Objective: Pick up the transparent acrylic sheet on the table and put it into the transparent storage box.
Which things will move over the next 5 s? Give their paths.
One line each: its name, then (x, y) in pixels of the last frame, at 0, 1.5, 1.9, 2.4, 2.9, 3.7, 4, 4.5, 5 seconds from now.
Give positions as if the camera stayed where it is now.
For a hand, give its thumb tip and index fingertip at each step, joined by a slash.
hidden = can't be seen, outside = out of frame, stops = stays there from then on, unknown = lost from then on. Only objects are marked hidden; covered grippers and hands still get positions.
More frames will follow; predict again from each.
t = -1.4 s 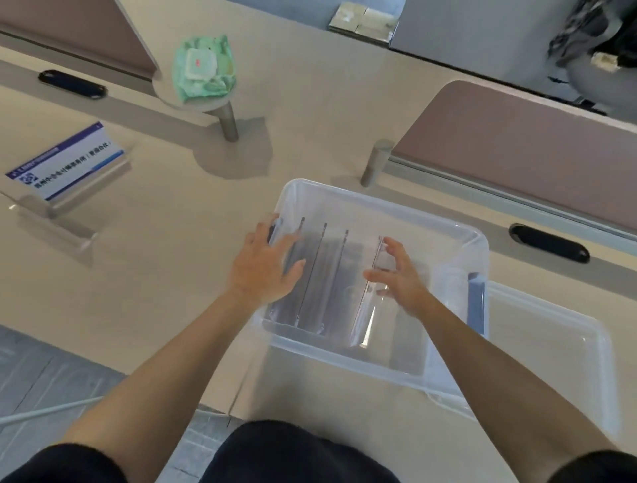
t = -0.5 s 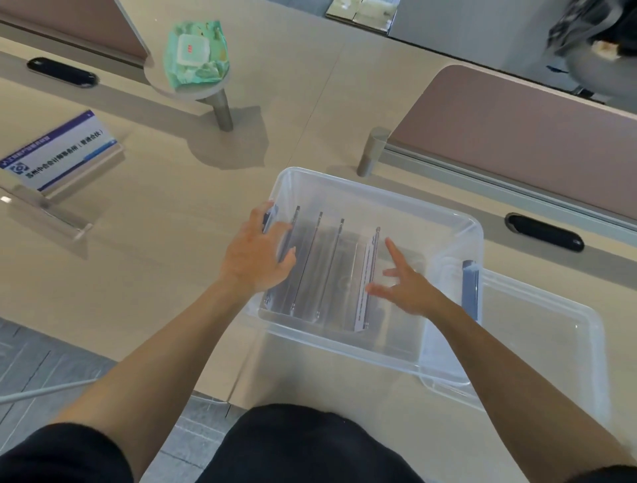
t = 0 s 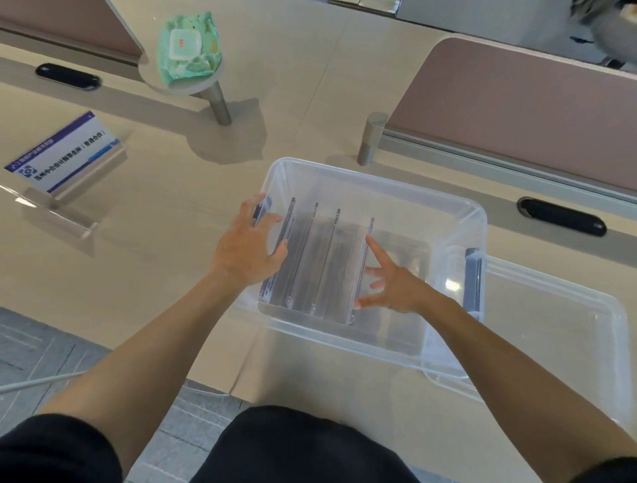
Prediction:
acrylic name sign: (361, 272) (348, 269) stops
acrylic name sign: (65, 154) (65, 154) (65, 154) (65, 154) (65, 154) (62, 154) (57, 149) (4, 100) (66, 127)
left hand: (283, 241)/(277, 219) (285, 240)/(277, 217) (227, 237)/(228, 227) (64, 253)/(71, 253) outside (22, 167)/(22, 163) (8, 159)/(17, 158) outside (18, 168)/(10, 152)
right hand: (348, 305)/(365, 235) (332, 300)/(351, 230) (299, 225)/(308, 225) (117, 224)/(137, 228) (58, 156)/(85, 172) (51, 115)/(96, 110) (51, 111)/(91, 111) (30, 50)/(36, 48) (73, 48)/(59, 40)

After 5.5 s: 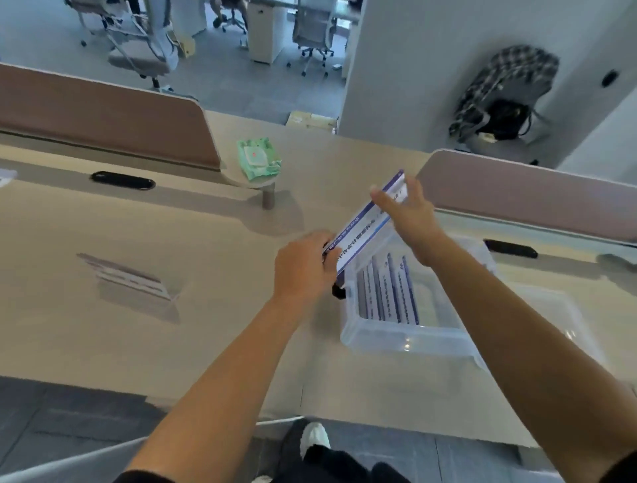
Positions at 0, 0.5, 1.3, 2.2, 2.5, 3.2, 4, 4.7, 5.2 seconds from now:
acrylic name sign: (365, 225) (467, 255) (464, 264) (434, 298) (441, 296) (431, 294) (429, 293) (430, 299) (430, 299)
left hand: (333, 246)/(335, 244) (473, 324)/(468, 258) (454, 284)/(427, 252) (384, 280)/(363, 265) (384, 278)/(365, 265) (381, 279)/(363, 264) (379, 280)/(359, 259) (329, 272)/(321, 266) (173, 289)/(142, 293)
right hand: (370, 187)/(398, 172) (476, 224)/(481, 202) (467, 236)/(455, 224) (428, 275)/(426, 264) (438, 296)/(439, 263) (431, 307)/(427, 268) (429, 304)/(425, 268) (387, 251)/(381, 250) (217, 259)/(223, 260)

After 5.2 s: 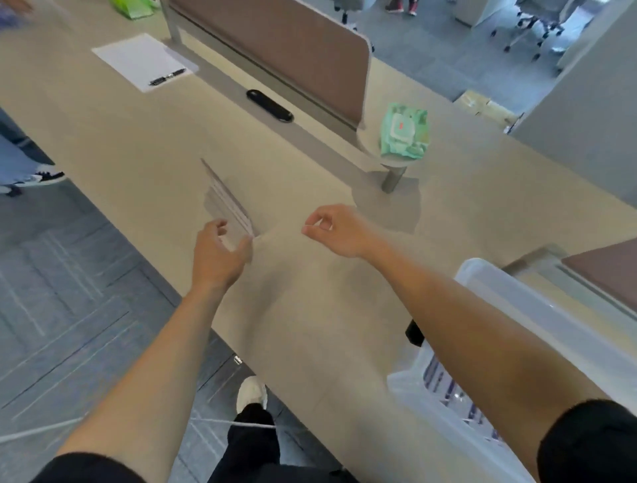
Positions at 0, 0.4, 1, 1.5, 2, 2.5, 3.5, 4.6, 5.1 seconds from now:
acrylic name sign: (228, 201) (233, 200) (242, 208) (358, 194) (567, 267) (632, 383) (558, 422) (554, 430) (547, 423)
left hand: (251, 235)/(226, 223) (259, 216)/(215, 194) (221, 216)/(220, 202) (338, 216)/(346, 200) (586, 369)/(554, 300) outside (491, 360)/(499, 319) (466, 335)/(468, 316) (455, 328)/(463, 316)
right hand: (303, 228)/(309, 231) (235, 180)/(243, 185) (226, 170)/(236, 167) (374, 157)/(380, 159) (629, 251)/(626, 220) outside (592, 398)/(590, 365) (559, 420)/(582, 395) (551, 437)/(575, 402)

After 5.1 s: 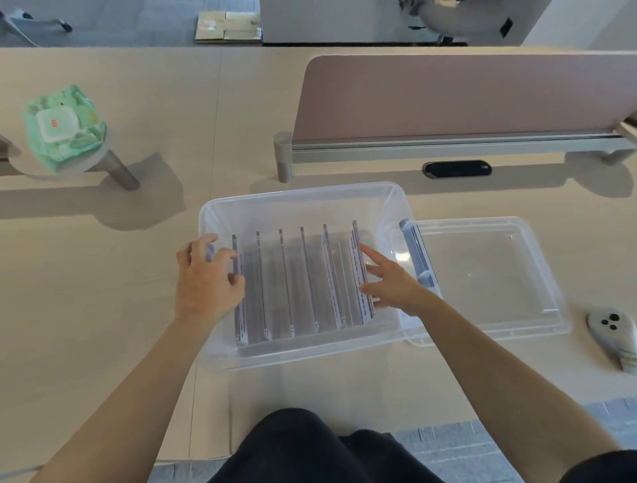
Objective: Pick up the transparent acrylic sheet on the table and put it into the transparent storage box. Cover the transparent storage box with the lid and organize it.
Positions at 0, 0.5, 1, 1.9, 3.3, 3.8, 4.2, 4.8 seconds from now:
acrylic name sign: (360, 273) (354, 272) (354, 273) (352, 256) stops
transparent box lid: (481, 279) (481, 279) (481, 279) (481, 279) (477, 279) (515, 243) (597, 230) (624, 388)
left hand: (231, 277)/(234, 261) (231, 280)/(233, 257) (238, 277)/(233, 251) (291, 267)/(278, 242) (452, 252)/(435, 222) (485, 214)/(470, 189) (597, 181)/(540, 186) (595, 316)/(580, 299)
right hand: (357, 286)/(359, 246) (351, 289)/(351, 246) (351, 289)/(350, 246) (369, 257)/(365, 241) (484, 250)/(467, 210) (525, 217)/(523, 179) (615, 190)/(604, 195) outside

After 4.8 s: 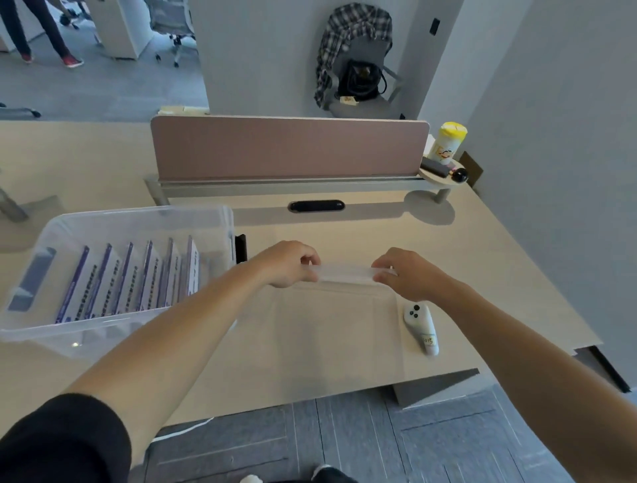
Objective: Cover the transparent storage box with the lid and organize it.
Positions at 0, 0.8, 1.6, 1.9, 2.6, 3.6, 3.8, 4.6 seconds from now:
transparent box lid: (333, 324) (183, 224) (113, 261) (114, 261) (141, 265) (146, 265) stops
left hand: (318, 274)/(318, 266) (167, 280)/(159, 265) (86, 325)/(92, 310) (88, 327)/(91, 311) (139, 246)/(130, 222) (52, 249)/(39, 263) (70, 240)/(49, 258) (94, 241)/(64, 262)
right hand: (374, 271)/(373, 266) (242, 256)/(236, 245) (171, 320)/(163, 305) (163, 316)/(167, 302) (143, 250)/(156, 227) (216, 238)/(234, 245) (184, 216)/(214, 237) (178, 241)/(222, 243)

